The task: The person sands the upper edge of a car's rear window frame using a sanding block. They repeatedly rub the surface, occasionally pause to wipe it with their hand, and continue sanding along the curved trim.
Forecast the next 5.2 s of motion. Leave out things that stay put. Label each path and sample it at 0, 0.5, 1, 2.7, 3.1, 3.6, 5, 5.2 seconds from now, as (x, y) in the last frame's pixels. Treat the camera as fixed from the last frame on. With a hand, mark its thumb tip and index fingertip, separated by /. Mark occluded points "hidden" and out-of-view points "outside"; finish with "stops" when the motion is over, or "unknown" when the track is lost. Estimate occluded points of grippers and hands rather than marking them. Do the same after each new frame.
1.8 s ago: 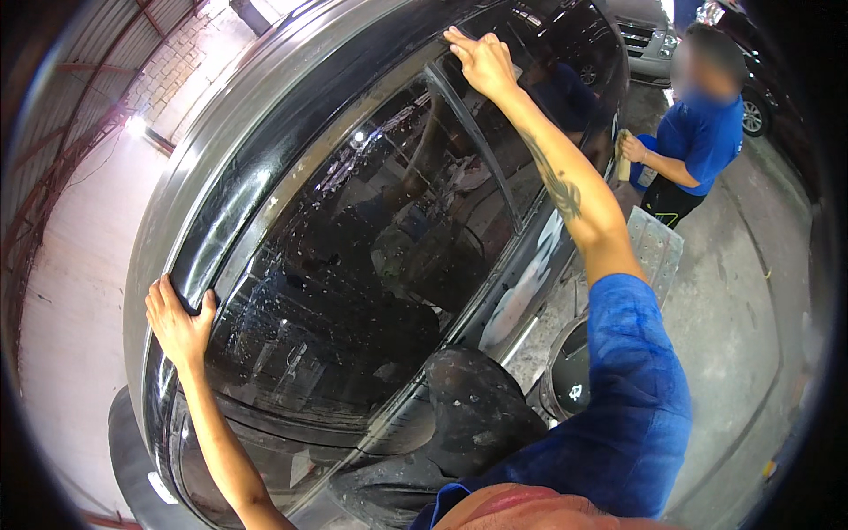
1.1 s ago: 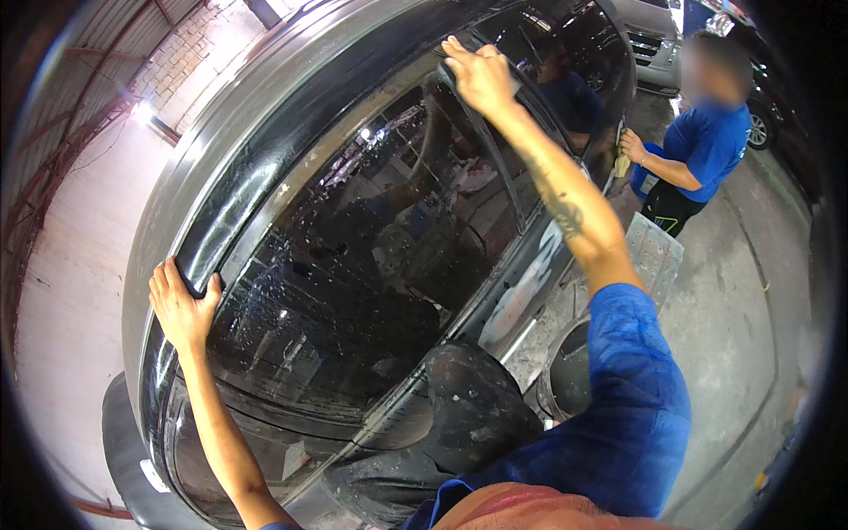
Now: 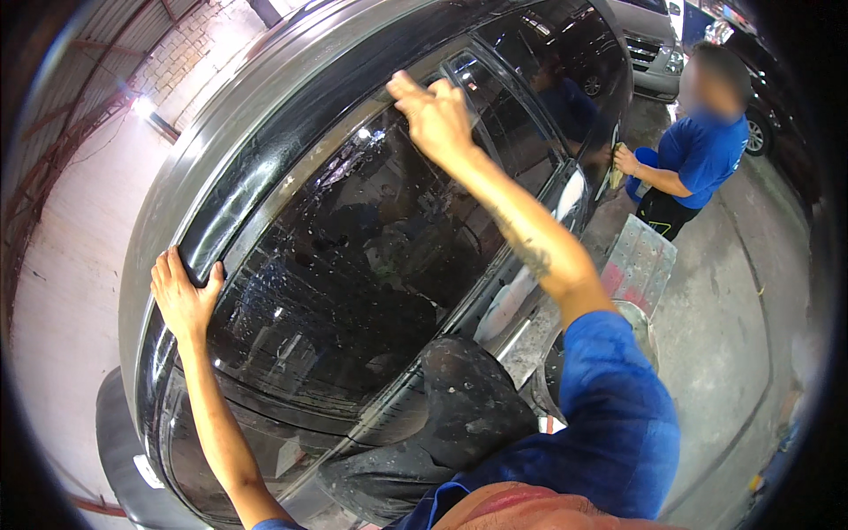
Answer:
sanding block wrapped in dark sandpaper: (435, 109) (439, 110) (472, 87) (473, 86) (413, 145) (606, 298) (615, 285) (617, 281)
left hand: (214, 265)/(172, 246) (211, 266)/(171, 247) (210, 268)/(170, 248) (217, 266)/(172, 247) (217, 259)/(172, 238) (422, 170)/(383, 109) (473, 131)/(443, 84) (435, 158)/(400, 108)
right hand: (401, 98)/(400, 80) (406, 92)/(400, 74) (442, 69)/(436, 55) (413, 86)/(415, 72) (384, 157)/(375, 136) (611, 281)/(598, 279) (626, 266)/(608, 264) (629, 263)/(610, 261)

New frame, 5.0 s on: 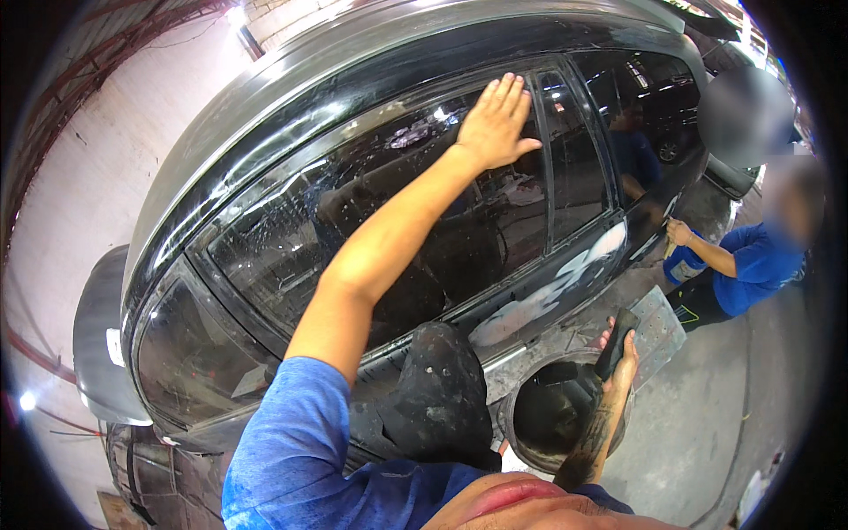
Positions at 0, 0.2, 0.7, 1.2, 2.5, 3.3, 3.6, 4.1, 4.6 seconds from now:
sanding block wrapped in dark sandpaper: (616, 342) (619, 340) (624, 337) (624, 337) (556, 354) (590, 377) (588, 388) (599, 374) (603, 371)
left hand: (538, 144)/(526, 91) (495, 155)/(479, 98) (400, 188)/(363, 129) (457, 178)/(422, 106) (567, 361)/(564, 354) (574, 380)/(571, 364) (579, 380)/(580, 384) (591, 380)/(589, 373) (592, 373)/(590, 362)
right hand: (633, 328)/(617, 320) (636, 327)/(621, 318) (643, 326)/(629, 316) (643, 327)/(630, 317) (575, 370)/(573, 387) (606, 375)/(608, 382) (591, 385)/(595, 385) (597, 373)/(609, 373) (606, 374)/(609, 368)

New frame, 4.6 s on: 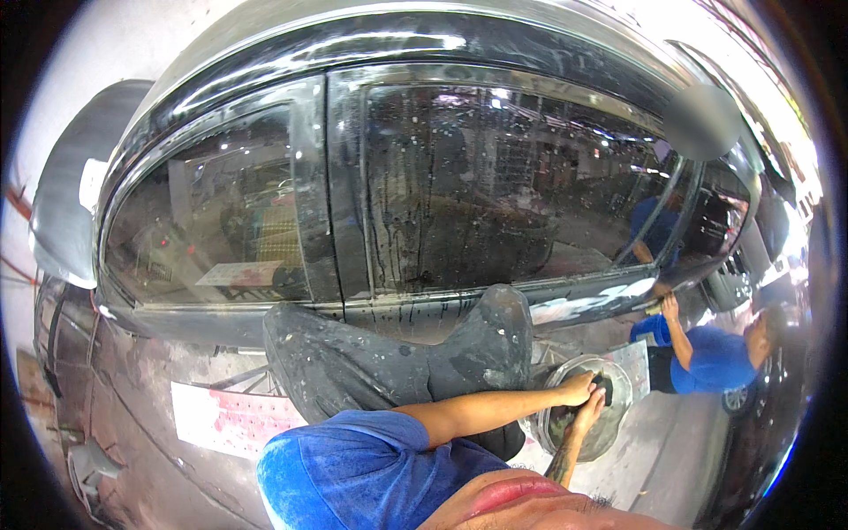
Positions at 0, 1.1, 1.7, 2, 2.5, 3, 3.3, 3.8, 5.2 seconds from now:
sanding block wrapped in dark sandpaper: (600, 388) (601, 389) (685, 285) (559, 66) (302, 72) (666, 116) (520, 68) (707, 137) (700, 127)
left hand: (595, 386)/(592, 377) (595, 386)/(607, 368) (556, 266)/(563, 255) (349, 103)/(351, 87) (160, 98)/(169, 92) (148, 109)/(154, 107) (142, 111)/(147, 107) (122, 117)/(127, 119) (125, 94)/(132, 109)
right hand: (604, 390)/(600, 388) (578, 381)/(578, 378) (690, 287)/(705, 253) (550, 63)/(539, 25) (226, 113)/(230, 62) (639, 87)/(643, 71) (447, 47)/(470, 18) (703, 116)/(700, 109) (701, 122)/(696, 105)

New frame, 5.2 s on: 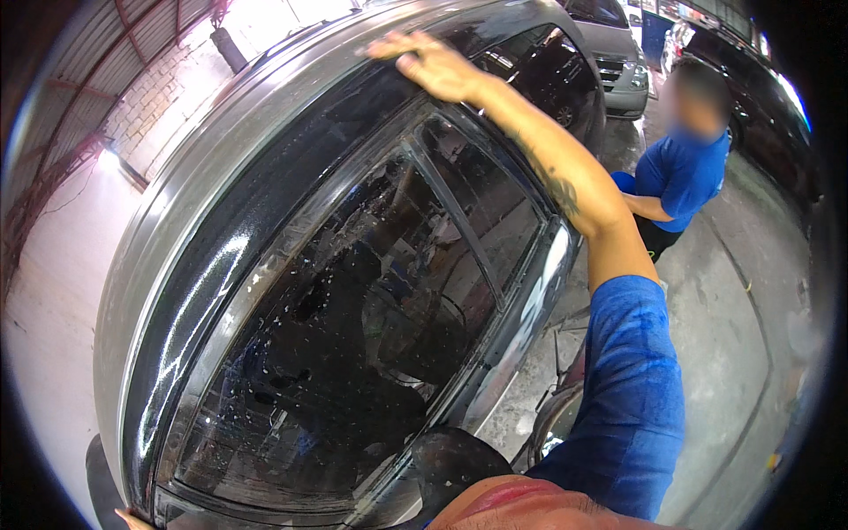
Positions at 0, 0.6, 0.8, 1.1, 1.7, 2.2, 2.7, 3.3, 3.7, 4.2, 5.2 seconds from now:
sanding block wrapped in dark sandpaper: (413, 58) (446, 42) (475, 25) (477, 25) (458, 28) (456, 37) (294, 166) (194, 287) (114, 443) (102, 453) (141, 503)
left hand: (110, 500)/(121, 499) (115, 504)/(115, 499) (114, 505)/(112, 501) (117, 506)/(111, 501) (111, 504)/(128, 511) (118, 506)/(119, 507) (122, 503)/(128, 502) (119, 491)/(130, 492) (120, 491)/(110, 485) (102, 457)/(86, 437) (142, 498)/(129, 489)
right hand: (404, 56)/(386, 44) (441, 32)/(427, 21) (452, 16)/(448, 12) (454, 19)/(449, 12) (446, 17)/(435, 14) (427, 33)/(420, 29) (248, 202)/(242, 168) (166, 309)/(162, 265) (102, 464)/(99, 432) (90, 407)/(86, 377) (127, 367)/(128, 329)

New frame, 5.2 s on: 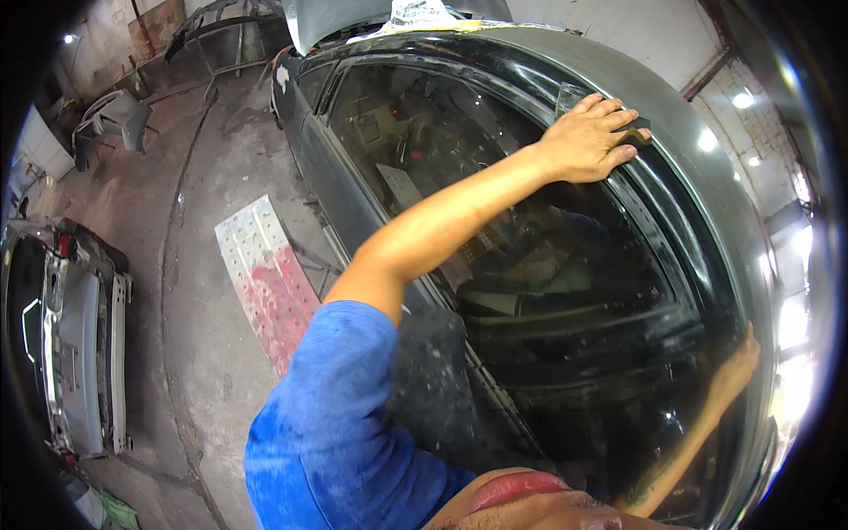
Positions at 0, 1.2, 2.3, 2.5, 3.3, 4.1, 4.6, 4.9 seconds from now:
sanding block wrapped in dark sandpaper: (599, 117) (398, 42) (506, 65) (614, 148) (705, 296) (601, 128) (553, 89) (607, 123)
left hand: (617, 139)/(625, 119) (419, 34)/(414, 26) (553, 84)/(546, 71) (651, 177)/(649, 148) (710, 331)/(730, 306) (655, 144)/(650, 114) (579, 86)/(578, 68) (657, 158)/(645, 127)
right hand: (747, 338)/(750, 321) (759, 358)/(754, 351) (747, 344)/(746, 336) (748, 332)/(741, 333) (765, 338)/(745, 325) (756, 379)/(747, 376) (756, 394)/(755, 385) (765, 392)/(766, 382)

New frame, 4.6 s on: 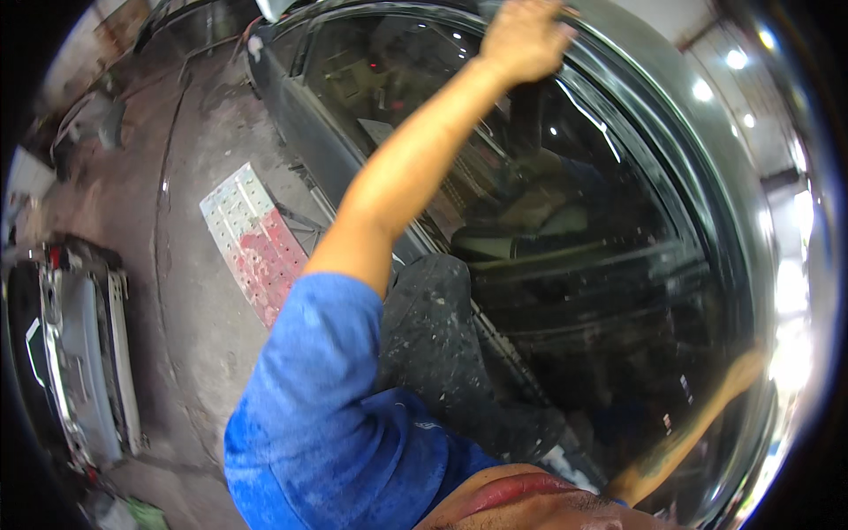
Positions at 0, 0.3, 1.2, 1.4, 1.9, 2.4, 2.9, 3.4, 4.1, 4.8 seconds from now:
sanding block wrapped in dark sandpaper: (537, 26) (596, 59) (639, 120) (568, 50) (711, 225) (718, 252) (704, 183) (704, 187) (694, 161) (685, 128)
left hand: (563, 22)/(561, 7) (650, 94)/(636, 65) (670, 147)/(682, 128) (616, 62)/(609, 33) (712, 251)/(728, 228) (707, 269)/(731, 265) (690, 190)/(718, 190) (685, 209)/(722, 193) (694, 162)/(707, 155) (692, 138)/(705, 133)
right hand: (759, 349)/(758, 340) (768, 348)/(768, 339) (757, 337)/(756, 329) (756, 317)/(748, 318) (750, 304)/(739, 299) (751, 301)/(741, 301) (756, 312)/(744, 321) (765, 326)/(753, 330) (759, 308)/(743, 308) (457, 499)/(441, 494)

